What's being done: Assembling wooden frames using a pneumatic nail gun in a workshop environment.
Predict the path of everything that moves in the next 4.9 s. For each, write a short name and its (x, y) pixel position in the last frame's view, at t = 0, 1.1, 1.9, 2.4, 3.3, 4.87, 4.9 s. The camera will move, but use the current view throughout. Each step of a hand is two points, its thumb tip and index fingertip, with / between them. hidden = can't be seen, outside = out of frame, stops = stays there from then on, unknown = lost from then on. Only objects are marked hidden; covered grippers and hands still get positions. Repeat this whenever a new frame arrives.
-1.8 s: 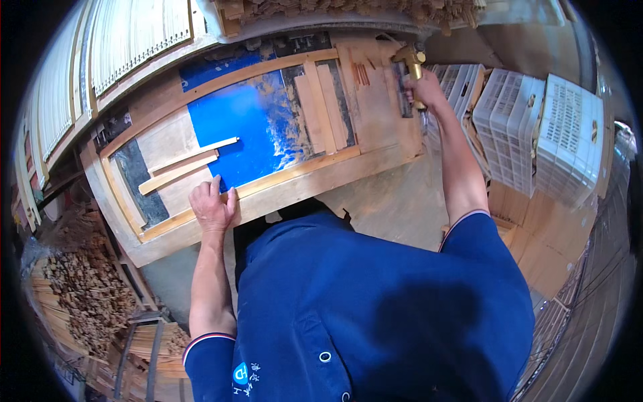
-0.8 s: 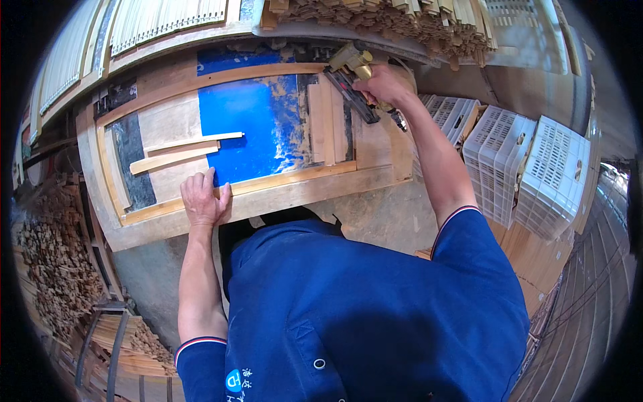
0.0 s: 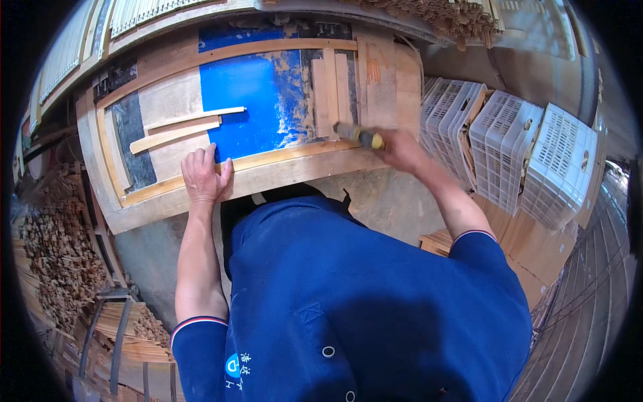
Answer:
gold pneumatic nail gun: (360, 136) (250, 130) (101, 99) (104, 104) (131, 209) (408, 85) (408, 85)
left hand: (227, 160)/(214, 145) (237, 162)/(226, 155) (194, 177)/(186, 174) (195, 178)/(187, 172) (221, 174)/(209, 149) (180, 180)/(175, 176) (180, 180)/(176, 175)
right hand: (375, 145)/(371, 132) (268, 140)/(274, 126) (115, 97)/(121, 91) (117, 108)/(126, 95) (157, 195)/(148, 186) (362, 72)/(365, 64) (345, 68)/(345, 61)

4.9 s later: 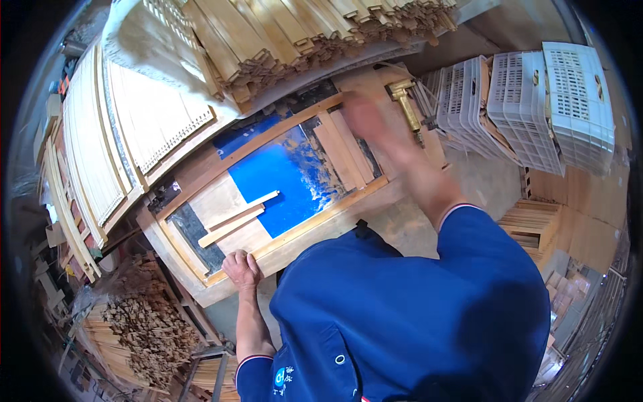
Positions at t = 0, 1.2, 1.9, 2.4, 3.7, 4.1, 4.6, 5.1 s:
assembled wooden frame: (271, 186) (375, 202) (405, 175) (405, 180) hidden hidden hidden hidden
long wooden slat: hidden hidden hidden hidden (211, 186) (275, 245) (277, 243) (282, 240)
left hand: (250, 255)/(245, 253) (338, 229)/(343, 219) (294, 274)/(292, 260) (269, 269)/(263, 261) (213, 273)/(216, 268) (218, 261)/(216, 247) (119, 254)/(115, 251) (94, 200)/(97, 202)
right hand: (348, 114)/(346, 106) (344, 265)/(368, 222) (413, 182)/(412, 179) (413, 179)/(409, 176) (199, 285)/(170, 274) (289, 226)/(295, 218) (292, 234)/(284, 228) (298, 233)/(297, 227)

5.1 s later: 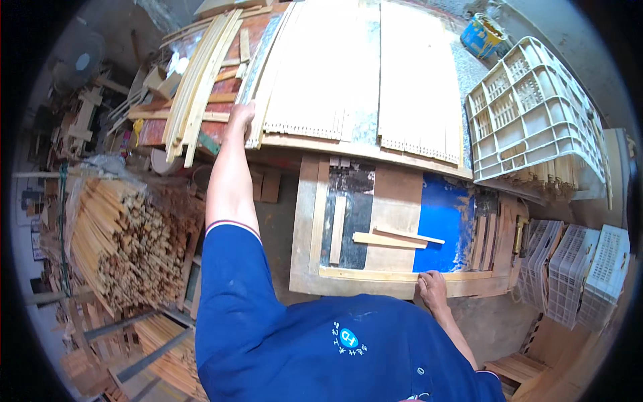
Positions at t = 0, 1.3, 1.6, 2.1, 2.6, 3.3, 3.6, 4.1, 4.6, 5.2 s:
gold pneumatic nail gun: (519, 236) (519, 236) (519, 236) (519, 236) (519, 236) (519, 236) (519, 236) (519, 236) (516, 226) (511, 216)
short wide wooden slat: (389, 241) (389, 241) (395, 241) (384, 255) (324, 220) (326, 229) stops
short thin wooden slat: (409, 235) (409, 235) (409, 235) (409, 235) (402, 230) (487, 230) (487, 229) (484, 239) stops
long wooden slat: (268, 68) (423, 198) (422, 187) (408, 189) (416, 189) stops
left hand: (247, 103)/(241, 107) (372, 240)/(370, 226) (370, 247)/(370, 233) (354, 265)/(353, 261) (318, 244)/(312, 238) (366, 259)/(365, 253) (389, 269)/(388, 263) (384, 269)/(380, 265) (408, 263)/(402, 256) (408, 263)/(403, 255)
right hand: (419, 279)/(420, 274) (446, 208)/(444, 198) (436, 192)/(433, 183) (427, 194)/(428, 186) (410, 230)/(411, 224) (479, 243)/(482, 233) (478, 239)/(481, 231) (499, 240)/(502, 234) (510, 228)/(519, 221) (505, 218)/(510, 225)

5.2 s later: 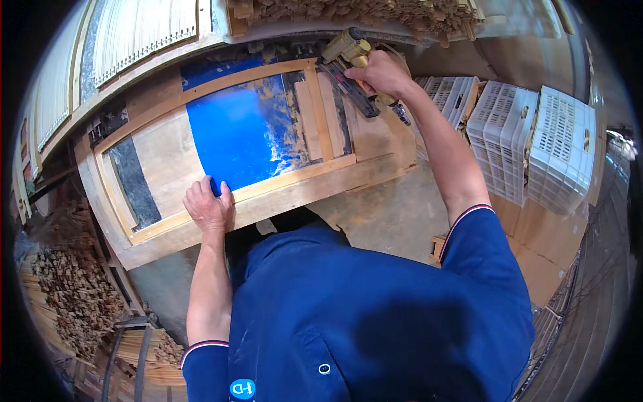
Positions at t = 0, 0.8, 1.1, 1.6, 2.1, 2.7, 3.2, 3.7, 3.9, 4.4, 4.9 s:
gold pneumatic nail gun: (350, 66) (338, 69) (339, 69) (338, 69) (354, 171) (347, 171) (305, 156) (95, 145) (101, 140) (104, 145) (139, 243)
left hand: (222, 183)/(209, 176) (222, 185)/(209, 178) (221, 184)/(209, 178) (221, 185)/(209, 178) (221, 181)/(208, 176) (219, 183)/(207, 177) (223, 191)/(211, 182) (194, 202)/(187, 203) (198, 203)/(190, 203) (202, 202)/(194, 202) unknown
right hand: (347, 73)/(362, 81) (336, 73)/(352, 81) (336, 74)/(348, 81) (338, 77)/(348, 79) (373, 173)/(362, 161) (371, 175)/(358, 163) (323, 164)/(322, 149) (109, 140)/(120, 130) (113, 138)/(128, 125) (118, 141)/(125, 126) (165, 235)/(150, 223)

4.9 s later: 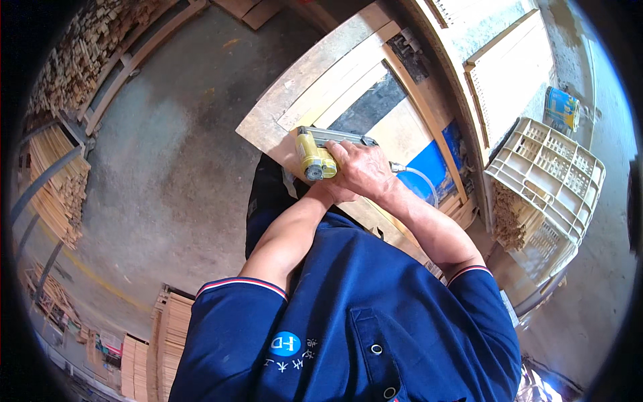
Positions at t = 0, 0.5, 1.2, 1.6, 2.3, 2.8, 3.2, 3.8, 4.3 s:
gold pneumatic nail gun: (321, 153) (321, 151) (450, 240) (441, 273) (400, 283) (424, 292) (453, 292) stops
orange strip of nails: hidden hidden hidden hidden (451, 197) (465, 247) (467, 286) (459, 290) (456, 285)
right hand: (331, 171)/(333, 148) (336, 169)/(338, 148) (449, 244)/(452, 235) (439, 273)/(441, 267) (401, 291)/(400, 285) (424, 298)/(425, 291) (450, 301)/(454, 289) stops

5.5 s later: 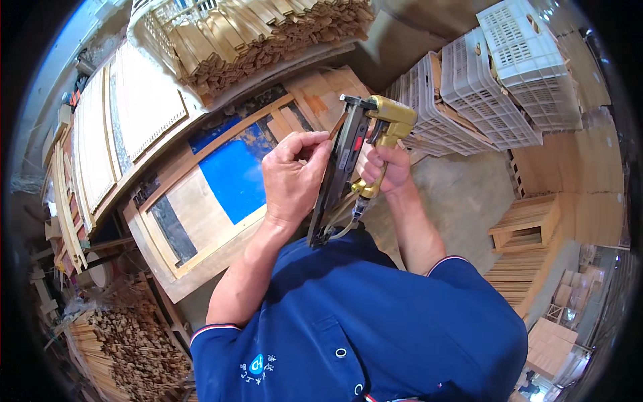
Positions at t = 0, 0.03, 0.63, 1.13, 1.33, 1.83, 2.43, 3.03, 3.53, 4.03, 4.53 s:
gold pneumatic nail gun: (367, 143) (367, 142) (366, 136) (361, 133) (363, 127) (336, 124) (298, 100) (295, 101) (315, 136) (342, 176) (345, 172)
left hand: (327, 143)/(324, 138) (327, 143)/(325, 137) (328, 138)/(325, 132) (333, 133)/(333, 121) (344, 150)/(334, 110) (278, 139)/(295, 120) (267, 214)/(254, 205) stops
right hand: (380, 148)/(363, 133) (380, 148)/(364, 132) (378, 142)/(363, 129) (373, 140)/(357, 128) (378, 133)/(361, 122) (355, 123)/(346, 121) (298, 106)/(312, 104) (298, 106)/(309, 104) (330, 142)/(321, 131) (359, 173)/(349, 167) (362, 170)/(340, 162)

